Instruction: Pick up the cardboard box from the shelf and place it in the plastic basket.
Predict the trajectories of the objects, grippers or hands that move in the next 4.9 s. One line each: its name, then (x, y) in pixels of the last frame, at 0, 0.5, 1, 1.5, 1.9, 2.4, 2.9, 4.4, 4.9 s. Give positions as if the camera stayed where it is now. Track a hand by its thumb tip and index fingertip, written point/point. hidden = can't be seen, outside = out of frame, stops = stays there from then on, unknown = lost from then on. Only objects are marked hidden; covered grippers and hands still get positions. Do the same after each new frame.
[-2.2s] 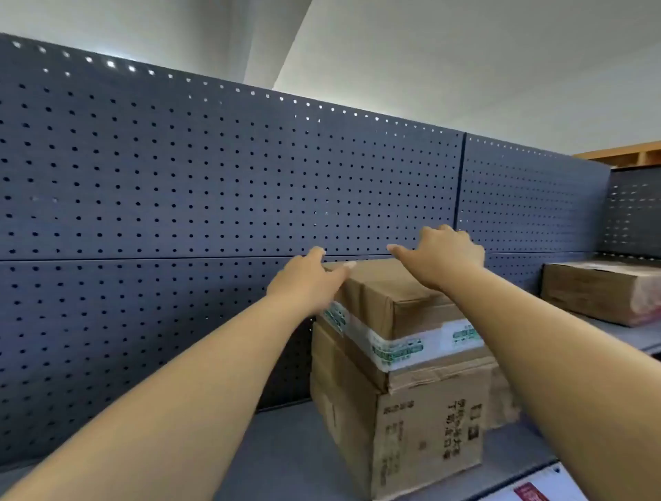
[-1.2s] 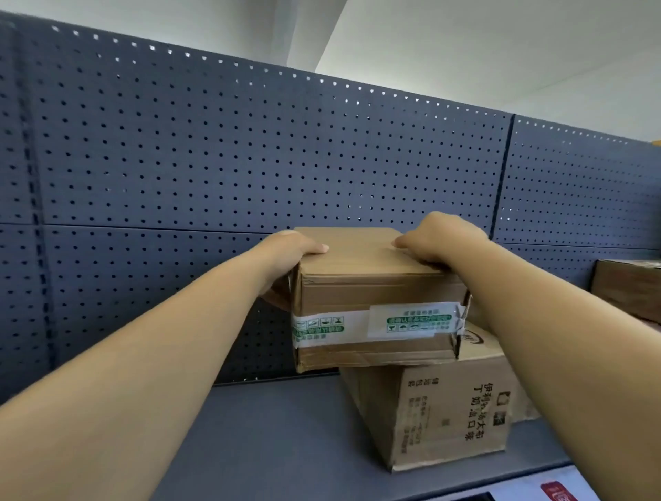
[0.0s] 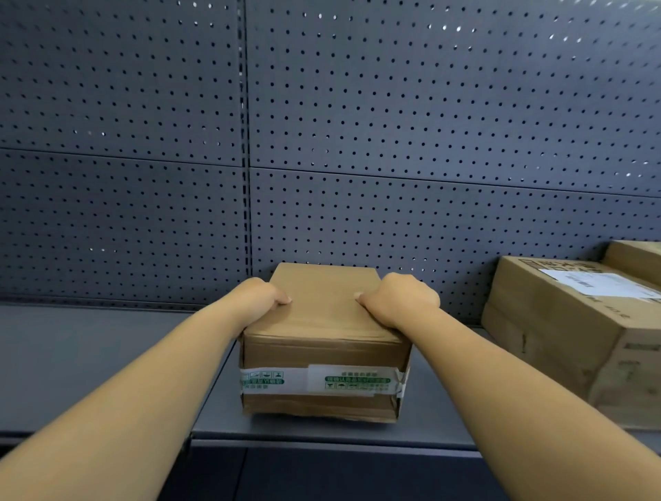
cardboard box with white and green tape: (325, 341) (324, 349) (324, 350) (326, 350) (331, 345) (371, 324) (342, 325) (332, 322) (369, 325)
left hand: (291, 297)/(283, 306) (321, 300)/(306, 276) (319, 303)/(310, 283) (321, 302)/(312, 284) (331, 300)/(308, 282) (340, 281)/(330, 294) (308, 262)/(322, 277) (332, 239)/(332, 230) (333, 251)/(329, 250)
right hand: (360, 290)/(386, 307) (327, 301)/(354, 274) (325, 306)/(347, 285) (328, 304)/(357, 276) (357, 292)/(368, 297) (380, 225)/(374, 224) (329, 238)/(329, 221) (339, 247)/(336, 237) (373, 234)/(367, 232)

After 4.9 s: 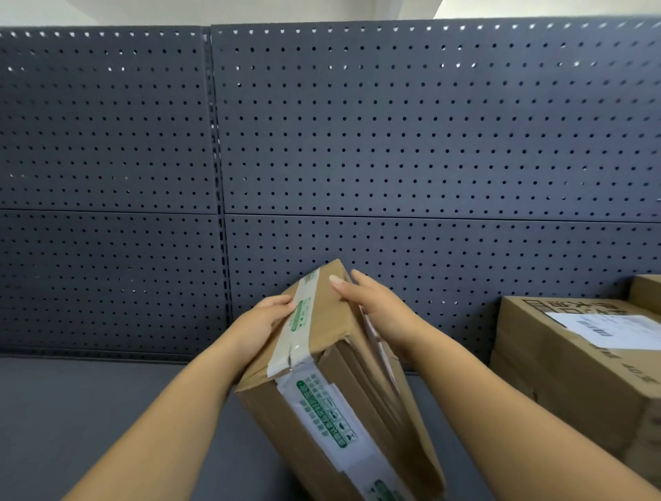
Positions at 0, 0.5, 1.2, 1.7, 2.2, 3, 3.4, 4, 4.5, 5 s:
cardboard box with white and green tape: (336, 387) (315, 409) (321, 431) (323, 429) (324, 425) (302, 362) (339, 388) outside hidden hidden
left hand: (297, 302)/(298, 299) (265, 327)/(283, 357) (308, 352)/(304, 333) (310, 356)/(302, 334) (312, 357)/(284, 368) (279, 359)/(237, 317) (307, 396)/(267, 322) outside/(560, 496) unknown
right hand: (332, 285)/(327, 282) (300, 357)/(299, 331) (311, 363)/(338, 333) (312, 366)/(338, 336) (355, 328)/(382, 332) (355, 263)/(362, 294) (427, 263)/(430, 268) unknown

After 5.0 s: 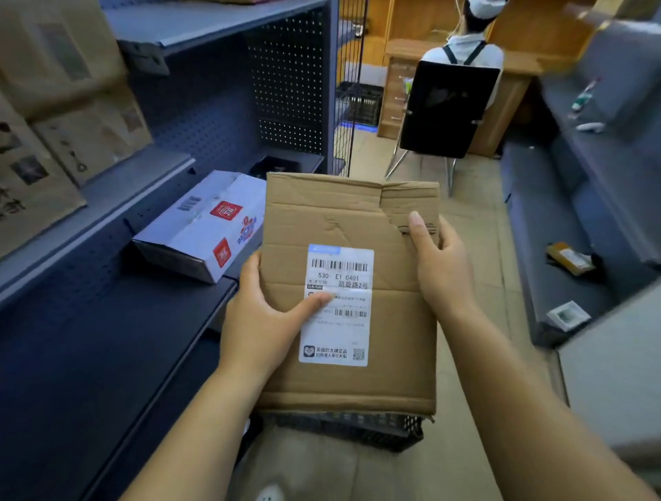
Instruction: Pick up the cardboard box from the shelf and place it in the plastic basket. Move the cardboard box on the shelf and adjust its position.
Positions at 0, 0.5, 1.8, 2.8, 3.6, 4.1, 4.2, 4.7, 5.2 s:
cardboard box with white and green tape: (349, 294) (345, 323) (326, 373) (318, 381) (316, 376) (316, 376) (316, 376) (316, 376) hidden
left hand: (329, 293)/(273, 246) (334, 316)/(307, 290) (320, 365)/(301, 352) (311, 377)/(294, 367) (306, 344)/(296, 346) (291, 297)/(277, 299) (284, 286)/(269, 289) (204, 227)/(186, 237) outside
right hand: (414, 215)/(402, 220) (383, 286)/(391, 289) (341, 363)/(344, 363) (330, 381)/(343, 374) (328, 352)/(338, 355) (312, 306)/(322, 310) (304, 295)/(315, 297) (223, 227)/(244, 235) outside/(23, 106)

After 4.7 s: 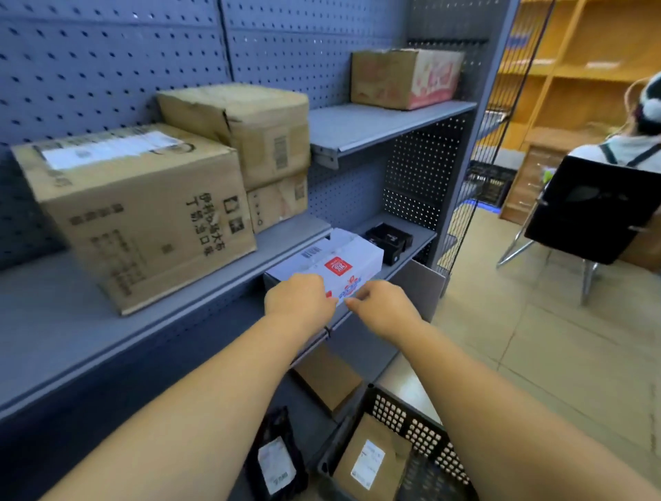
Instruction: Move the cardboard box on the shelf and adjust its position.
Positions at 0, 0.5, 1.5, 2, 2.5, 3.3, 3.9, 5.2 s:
cardboard box with black Chinese print: (145, 212) (145, 212) (170, 221) (87, 256) outside outside outside outside
left hand: (332, 292)/(315, 295) (213, 173)/(203, 191) (84, 163)/(35, 168) outside outside outside outside outside
right hand: (345, 296)/(358, 305) (256, 183)/(265, 203) (178, 142)/(239, 149) (92, 160)/(141, 178) outside outside outside outside

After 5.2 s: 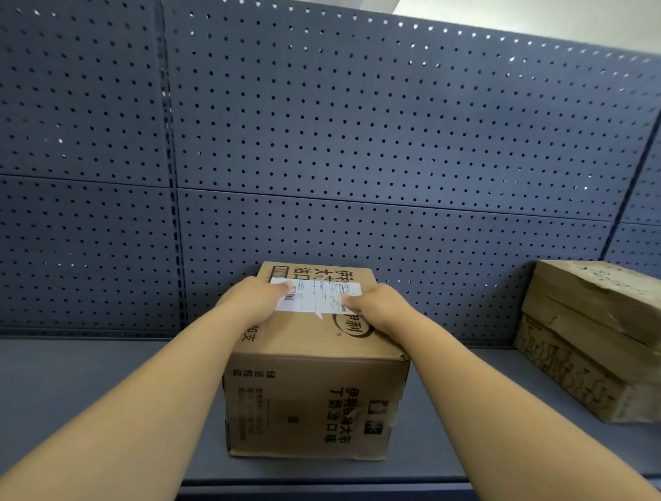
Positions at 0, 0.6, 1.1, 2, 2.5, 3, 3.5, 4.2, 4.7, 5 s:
cardboard box with black Chinese print: (313, 362) (318, 310) (320, 335) (317, 335) (319, 333) (319, 333) (320, 329) (298, 368) (304, 373) (304, 369)
left hand: (285, 280)/(271, 291) (257, 221)/(239, 246) (249, 241)/(246, 284) (307, 242)/(302, 235) (306, 243)/(303, 245) (310, 246)/(267, 209) (290, 232)/(260, 231) (232, 272)/(240, 280) (255, 315)/(248, 305) (287, 304)/(269, 287)
right hand: (343, 299)/(351, 303) (385, 226)/(404, 249) (392, 250)/(397, 277) (330, 247)/(342, 237) (321, 252)/(334, 255) (330, 250)/(373, 220) (356, 244)/(383, 247) (380, 270)/(398, 300) (363, 324)/(382, 328) (322, 297)/(351, 277)

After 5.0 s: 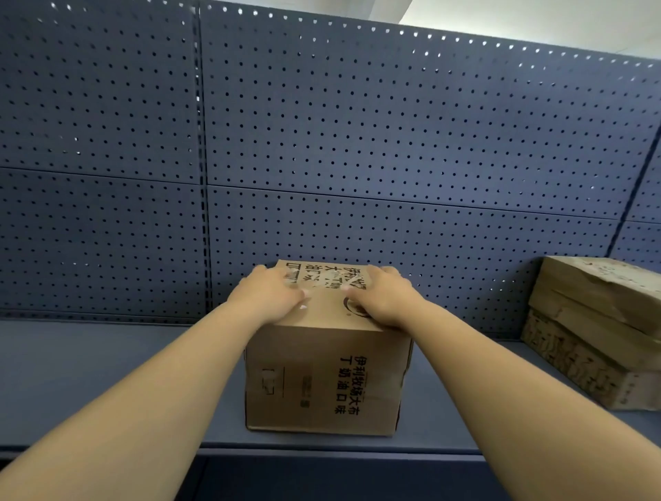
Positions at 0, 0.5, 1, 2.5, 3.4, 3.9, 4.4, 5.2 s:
cardboard box with black Chinese print: (325, 349) (327, 348) (327, 346) (333, 323) (330, 334) (330, 334) (331, 334) (385, 315)
left hand: (310, 289)/(292, 275) (299, 296)/(310, 276) (315, 290)/(313, 278) (269, 248)/(259, 277) (326, 239)/(311, 217) (312, 248)/(311, 241) (316, 238)/(313, 242) (314, 282)/(320, 317)
right hand: (343, 284)/(367, 267) (329, 292)/(341, 275) (329, 290)/(341, 276) (397, 245)/(415, 269) (319, 235)/(344, 218) (335, 247)/(339, 241) (333, 247)/(330, 241) (406, 198)/(411, 239)

